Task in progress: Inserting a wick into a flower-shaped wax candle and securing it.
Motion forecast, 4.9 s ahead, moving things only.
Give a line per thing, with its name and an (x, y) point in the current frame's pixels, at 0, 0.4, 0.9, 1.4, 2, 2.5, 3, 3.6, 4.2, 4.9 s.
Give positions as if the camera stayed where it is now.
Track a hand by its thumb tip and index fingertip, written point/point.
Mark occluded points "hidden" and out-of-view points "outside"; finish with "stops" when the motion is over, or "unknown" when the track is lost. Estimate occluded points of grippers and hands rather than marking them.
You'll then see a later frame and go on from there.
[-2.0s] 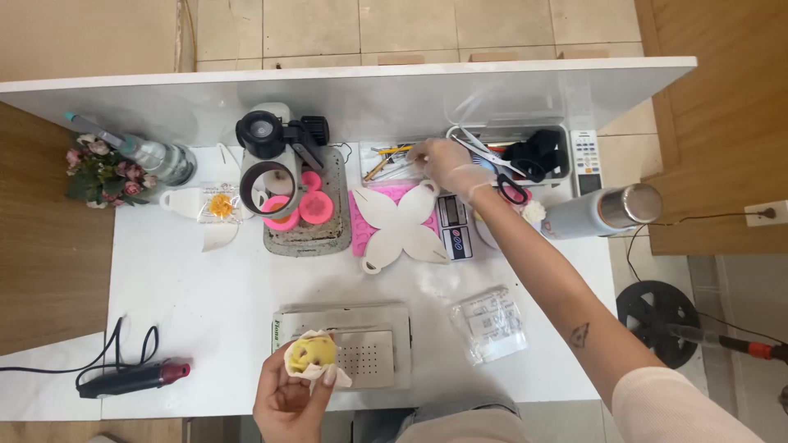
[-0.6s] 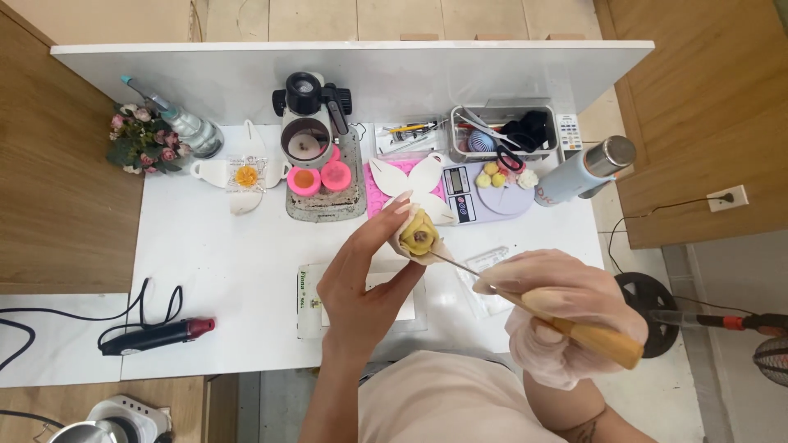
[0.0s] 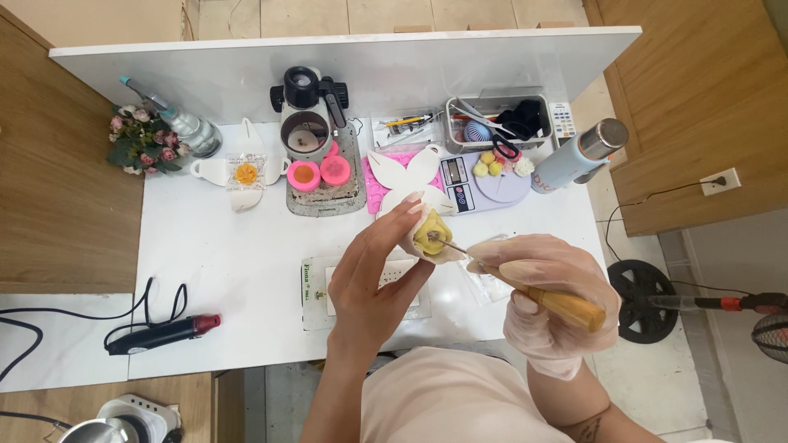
yellow flower candle in white tissue: (431, 235) (425, 230) (433, 221) (445, 249) (442, 247) (431, 239) (431, 239) (429, 239) (433, 247) (424, 239)
wooden-handled awl: (529, 289) (516, 271) (505, 229) (448, 148) (431, 159) (434, 169) (432, 181) (434, 182) (432, 191) (450, 228)
left hand: (437, 256)/(416, 214) (430, 249)/(408, 208) (436, 244)/(421, 197) (438, 270)/(447, 234) (427, 247)/(454, 238) (402, 234)/(442, 229) (392, 232)/(442, 230) (392, 231)/(441, 230) (413, 245)/(444, 238) (422, 264)/(413, 214)
right hand: (520, 299)/(532, 260) (507, 284)/(512, 249) (478, 232)/(503, 214) (457, 122)/(433, 80) (420, 133)/(415, 117) (427, 141)/(442, 138) (426, 153)/(441, 154) (429, 155)/(444, 156) (431, 168)/(423, 154) (454, 244)/(463, 212)

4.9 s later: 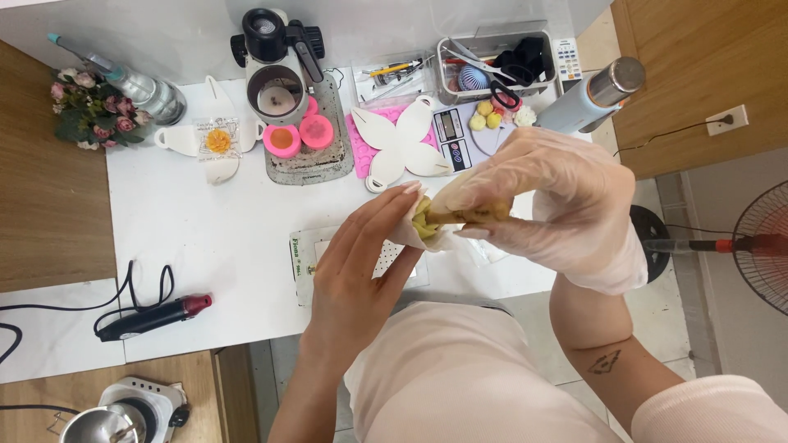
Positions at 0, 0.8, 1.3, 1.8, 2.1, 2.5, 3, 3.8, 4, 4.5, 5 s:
yellow flower candle in white tissue: (424, 219) (419, 220) (422, 222) (423, 221) (418, 211) (395, 211) (352, 188) (380, 182) (382, 182) (395, 208) (451, 247)
wooden-handled awl: (458, 217) (459, 219) (461, 222) (461, 222) (455, 206) (592, 186) (603, 161) (446, 227) (438, 225) (460, 227) hidden
left hand: (422, 245)/(410, 192) (418, 245)/(405, 195) (421, 247)/(409, 195) (422, 248)/(410, 196) (418, 235)/(407, 184) (398, 233)/(381, 187) (328, 195)/(358, 161) (351, 189)/(393, 153) (354, 189)/(396, 155) (425, 235)/(384, 182) (462, 272)/(437, 218)
right hand: (461, 229)/(472, 194) (474, 232)/(465, 202) (466, 230)/(470, 207) (453, 236)/(462, 205) (459, 219)/(460, 192) (608, 190)/(629, 143) (649, 174)/(674, 139) (441, 248)/(476, 231) (431, 245)/(465, 231) (455, 236)/(465, 210) (450, 254)/(467, 225)

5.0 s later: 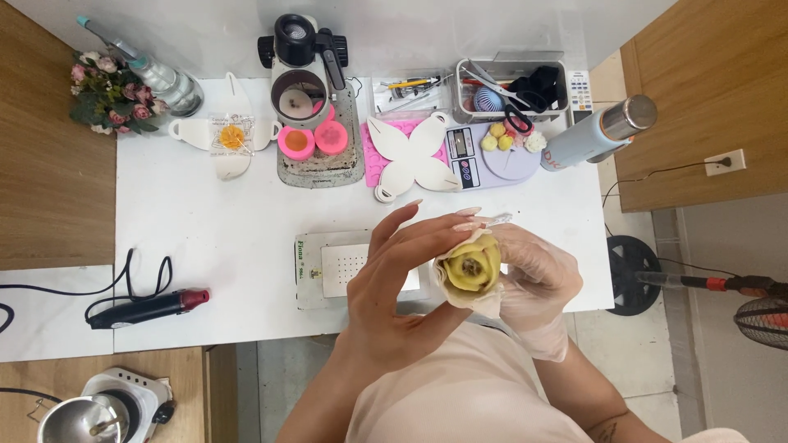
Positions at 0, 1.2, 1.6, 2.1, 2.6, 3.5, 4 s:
yellow flower candle in white tissue: (470, 267) (441, 252) (435, 249) (411, 242) (416, 234) (391, 186) (404, 183)
wooden-handled awl: hidden (484, 263) (480, 261) (463, 256) (464, 252) (437, 215) (453, 212)
left hand: (478, 292)/(461, 238) (456, 280)/(430, 212) (456, 281)/(419, 220) (439, 271)/(402, 215) (437, 269)/(407, 204) (395, 200)/(394, 165) (412, 202)/(402, 168)
right hand: (462, 271)/(482, 244) (479, 274)/(469, 253) (490, 265)/(474, 248) (477, 262)/(459, 249) (465, 260)/(463, 245) (438, 225)/(446, 203) (450, 216)/(455, 200)

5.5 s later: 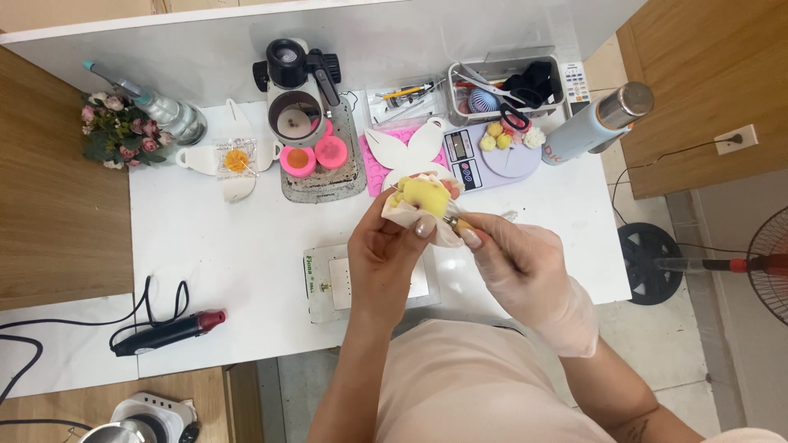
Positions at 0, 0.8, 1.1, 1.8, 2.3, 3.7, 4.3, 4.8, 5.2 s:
yellow flower candle in white tissue: (420, 201) (427, 215) (423, 212) (486, 303) (480, 278) (343, 265) (359, 247) (386, 242) (405, 205)
wooden-handled awl: (463, 226) (470, 235) (476, 241) (474, 220) (474, 208) (409, 99) (412, 108) stops
thin white candle wick: hidden hidden hidden hidden hidden hidden hidden (501, 162) (467, 189)
left hand: (429, 219)/(420, 182) (437, 240)/(427, 186) (437, 237)/(426, 181) (495, 331)/(478, 262) (465, 290)/(464, 231) (326, 255)/(351, 249) (341, 237)/(367, 234) (370, 228)/(395, 224) (389, 206)/(405, 192)
right hand: (466, 234)/(463, 215) (469, 243)/(473, 221) (476, 251)/(477, 235) (516, 299)/(499, 263) (484, 236)/(477, 227) (411, 112)/(407, 109) (508, 170)/(522, 165) (508, 154)/(502, 158) (478, 197)/(473, 192)

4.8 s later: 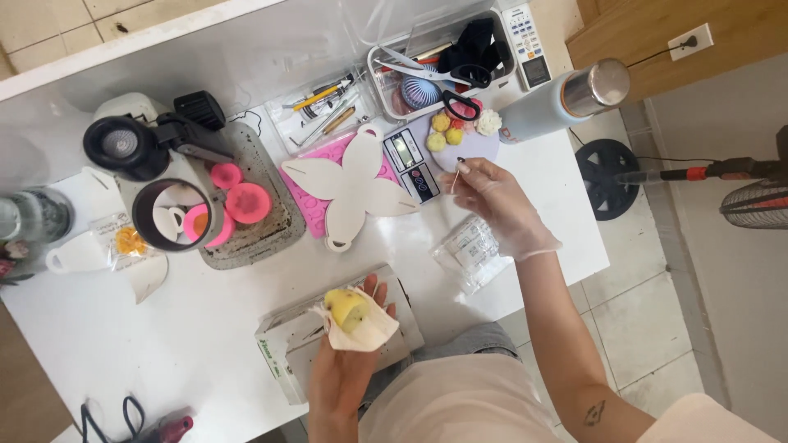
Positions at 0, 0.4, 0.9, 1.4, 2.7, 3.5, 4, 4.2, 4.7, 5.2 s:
yellow flower candle in white tissue: (350, 313) (360, 283) (315, 273) (300, 277) (256, 303) (308, 290) (304, 285) (295, 291) (307, 291) (341, 291)
thin white candle wick: (457, 176) (430, 276) (383, 348) (373, 347) (349, 381) (379, 376) (382, 336) (373, 344) (381, 346) (412, 407)
left hand: (327, 308)/(354, 281) (340, 300)/(356, 258) (309, 298)/(325, 262) (287, 297)/(307, 272) (226, 328)/(272, 281) (283, 304)/(331, 275) (284, 299)/(323, 271) (273, 306)/(318, 276) (282, 309)/(329, 276) (316, 298)/(365, 290)
right hand: (464, 167)/(458, 169) (446, 286)/(438, 275) (408, 350)/(395, 324) (399, 360)/(391, 345) (372, 422)/(365, 413) (379, 403)/(415, 403) (455, 404)/(455, 385) (498, 302)/(415, 290) (394, 426)/(390, 369) (395, 419)/(449, 416)

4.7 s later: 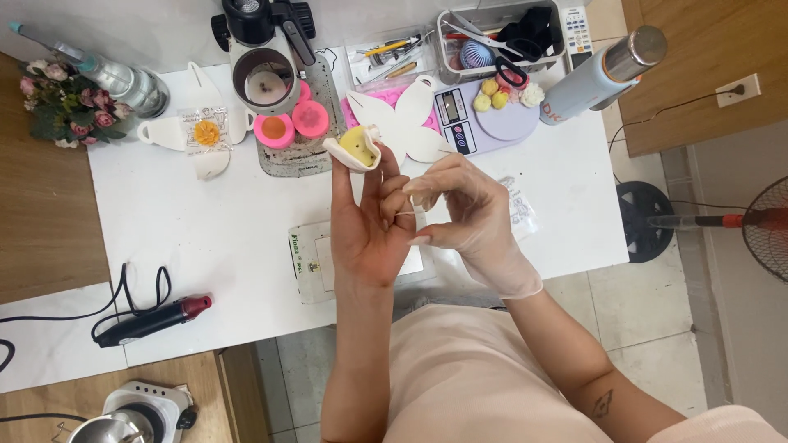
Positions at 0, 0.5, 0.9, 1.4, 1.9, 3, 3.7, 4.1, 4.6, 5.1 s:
yellow flower candle in white tissue: (356, 146) (385, 147) (365, 148) (346, 144) (341, 146) (377, 195) (377, 242) (399, 234) (405, 143) (386, 125)
thin white candle wick: (405, 213) (429, 227) (442, 236) (427, 213) (431, 214) (395, 239) (453, 235) (467, 234) (507, 220) (508, 214)
left hand: (333, 156)/(376, 139) (363, 148)/(404, 151) (350, 150)/(386, 147) (325, 155)/(365, 136) (316, 160)/(358, 135) (367, 214)/(375, 193) (386, 252)/(367, 232) (407, 247)/(391, 226) (414, 153)/(403, 132) (389, 131)/(375, 119)
right hand: (410, 244)/(417, 192) (412, 238)/(459, 237) (441, 255)/(496, 259) (452, 198)/(455, 200) (431, 204)/(427, 196) (400, 248)/(398, 242) (448, 223)/(444, 220) (463, 218)/(457, 216) (509, 209)/(503, 206) (511, 202)/(503, 201)

